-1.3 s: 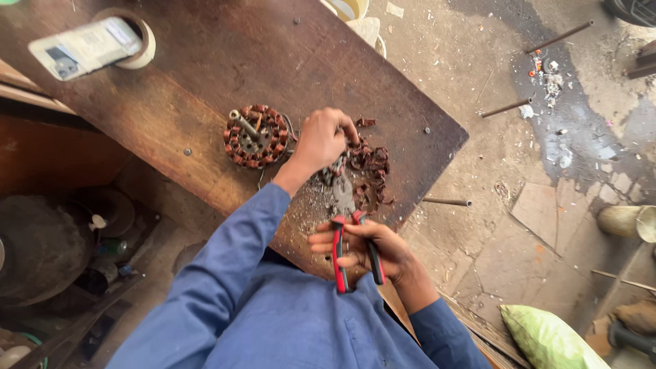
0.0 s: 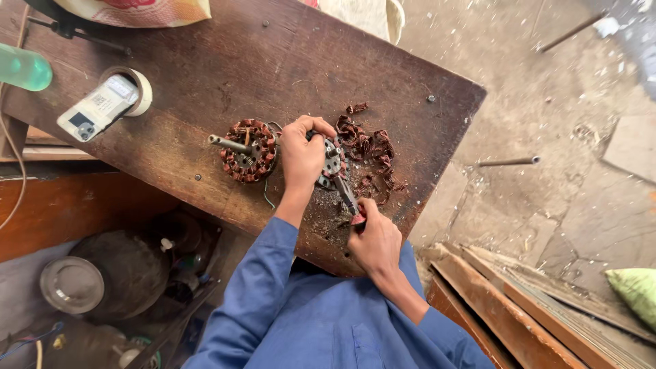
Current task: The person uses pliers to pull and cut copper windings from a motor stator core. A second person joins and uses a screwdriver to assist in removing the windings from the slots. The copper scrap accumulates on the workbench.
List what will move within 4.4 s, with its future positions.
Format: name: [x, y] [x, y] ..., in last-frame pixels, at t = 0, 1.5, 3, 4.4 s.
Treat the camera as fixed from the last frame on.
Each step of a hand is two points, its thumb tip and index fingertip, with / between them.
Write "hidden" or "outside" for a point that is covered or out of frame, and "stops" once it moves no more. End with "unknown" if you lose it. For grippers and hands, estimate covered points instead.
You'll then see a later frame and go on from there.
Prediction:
red and black pliers: [354, 210] [374, 214] [373, 189] [367, 177]
grey partly stripped stator core: [327, 163] [317, 154] [329, 164] [318, 143]
left hand: [318, 138]/[332, 135] [343, 173]/[334, 167] [333, 136]/[333, 135] [319, 124]/[325, 108]
right hand: [360, 215]/[362, 204] [366, 243]/[363, 229] [387, 212]/[384, 226] [357, 192]/[358, 205]

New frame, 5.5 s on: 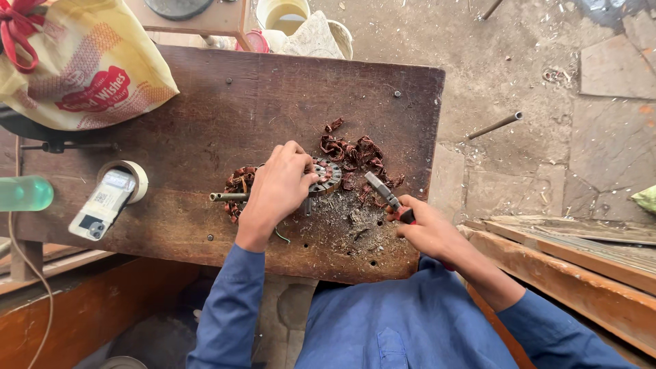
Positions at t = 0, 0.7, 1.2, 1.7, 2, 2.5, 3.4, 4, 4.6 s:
red and black pliers: [394, 202] [375, 195] [382, 202] [380, 201] [354, 171] [344, 175] [365, 172] [405, 211] [387, 225]
left hand: [317, 179]/[308, 172] [317, 162]/[317, 164] [286, 134]/[288, 122] [325, 177]/[313, 172] [318, 174]/[312, 171] [300, 164]/[299, 162] [330, 175]/[316, 169] [276, 142]/[278, 138] [311, 161]/[306, 140]
right hand: [399, 232]/[390, 213] [382, 223]/[372, 205] [385, 230]/[376, 212] [382, 230]/[375, 212] [343, 193]/[343, 180] [332, 189]/[335, 174] [352, 192]/[351, 172] [394, 227]/[390, 207] [392, 258]/[378, 249]

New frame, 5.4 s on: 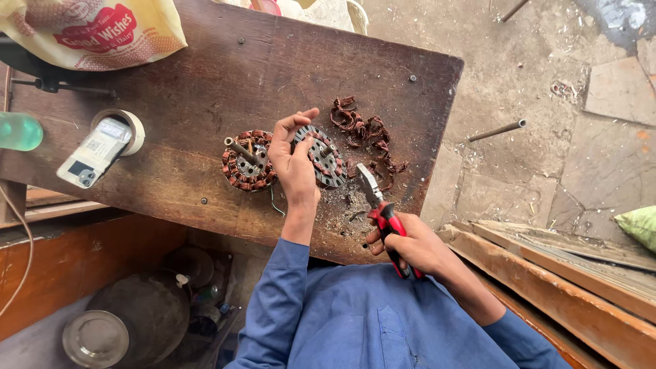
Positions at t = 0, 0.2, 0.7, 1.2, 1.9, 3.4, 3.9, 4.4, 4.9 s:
red and black pliers: [379, 206] [374, 204] [372, 213] [372, 205] [367, 203] [382, 218] [375, 203] [375, 202] [371, 179]
grey partly stripped stator core: [320, 157] [321, 160] [320, 166] [321, 168] [322, 163] [321, 171] [321, 167] [314, 163] [330, 161]
left hand: [309, 139]/[308, 126] [306, 144]/[311, 133] [309, 151]/[316, 145] [311, 158]/[320, 150] [313, 158]/[320, 154] [299, 156]/[327, 150] [308, 164]/[334, 165] [306, 159]/[329, 163] [315, 167]/[332, 172]
right hand: [391, 242]/[371, 218] [387, 237]/[369, 220] [389, 243]/[372, 238] [382, 224]/[385, 234] [367, 217]/[376, 235] [388, 236]/[380, 229] [382, 222]/[382, 228] [382, 213]/[379, 198] [377, 184]/[359, 200]

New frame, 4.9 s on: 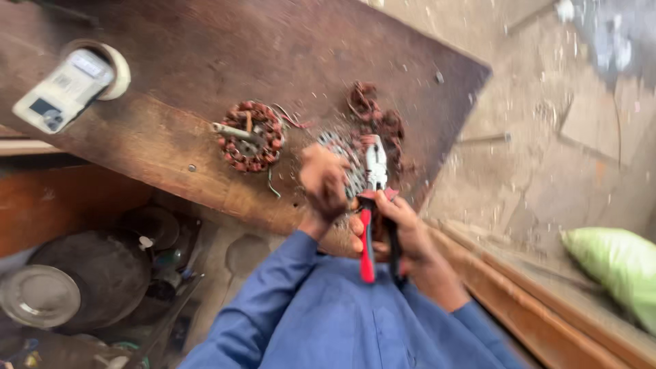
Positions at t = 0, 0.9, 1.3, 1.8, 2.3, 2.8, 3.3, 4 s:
red and black pliers: [377, 189] [371, 219] [366, 216] [364, 214] [364, 213] [360, 219] [349, 222] [410, 198]
grey partly stripped stator core: [340, 164] [331, 167] [330, 159] [331, 157] [330, 160] stops
left hand: [328, 170]/[339, 175] [324, 151]/[333, 140] [324, 156]/[335, 157] [324, 156]/[336, 157] [322, 156]/[332, 158] stops
right hand: [383, 195]/[361, 208] [373, 232]/[373, 238] [364, 226]/[375, 226] [364, 216]/[351, 232] [361, 226]/[371, 226] [355, 225]/[356, 235] [352, 228]/[336, 236] [398, 198]/[391, 192]

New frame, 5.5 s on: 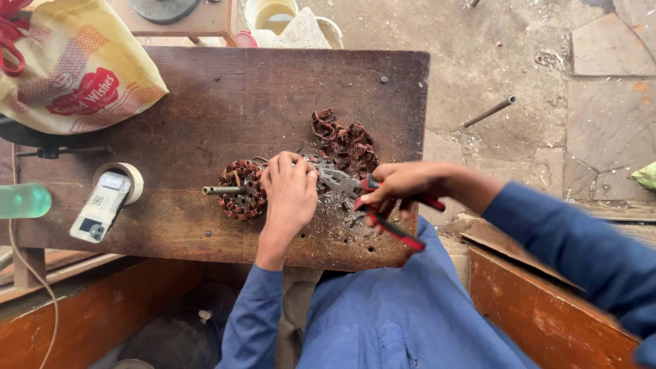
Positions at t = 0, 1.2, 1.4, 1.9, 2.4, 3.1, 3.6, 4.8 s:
red and black pliers: [361, 191] [348, 175] [340, 185] [382, 183] [346, 193] [350, 170] [368, 169] [380, 181]
grey partly stripped stator core: [316, 178] [298, 168] [290, 172] [296, 172] [299, 172] [296, 170] [302, 168] [312, 176]
left hand: [313, 173]/[310, 173] [293, 170]/[296, 161] [279, 161]/[279, 151] [301, 172]/[296, 174] [303, 169]/[301, 172] [282, 153]/[284, 152] [305, 169]/[302, 167] [314, 182]/[310, 178]
right hand: [364, 200]/[362, 210] [349, 184]/[353, 195] [335, 193]/[337, 201] [376, 192]/[378, 196] [352, 205]/[348, 208] [362, 185]/[365, 193] [378, 184]/[376, 187] [387, 193]/[381, 196]

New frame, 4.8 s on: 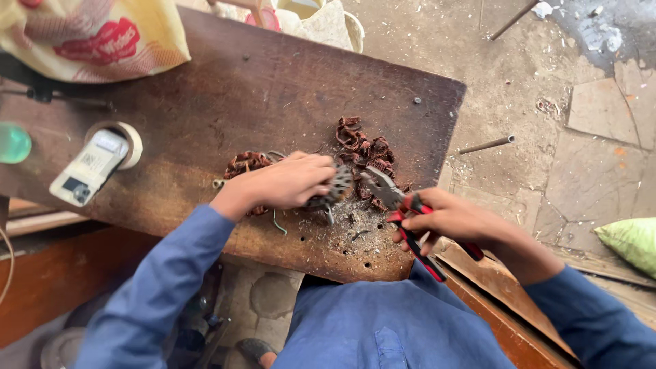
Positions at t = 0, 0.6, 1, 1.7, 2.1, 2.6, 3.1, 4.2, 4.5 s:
red and black pliers: [400, 205] [400, 223] [384, 240] [382, 229] [383, 222] [371, 231] [409, 226] [384, 217] [385, 212]
grey partly stripped stator core: [328, 184] [340, 192] [334, 192] [328, 199] [329, 195] [332, 191] [337, 198] [345, 192] [342, 181]
left hand: [329, 193]/[325, 187] [330, 152]/[330, 133] [322, 157]/[313, 131] [320, 173]/[316, 147] [330, 175]/[328, 151] [324, 177]/[328, 162] [347, 191]/[340, 187] stops
right hand: [406, 221]/[397, 220] [404, 242]/[396, 238] [393, 258]/[384, 255] [388, 239]/[390, 254] [382, 229]/[389, 240] [360, 246]/[362, 252] [397, 238]/[396, 234] [385, 244]/[384, 228] [385, 238]/[385, 221]

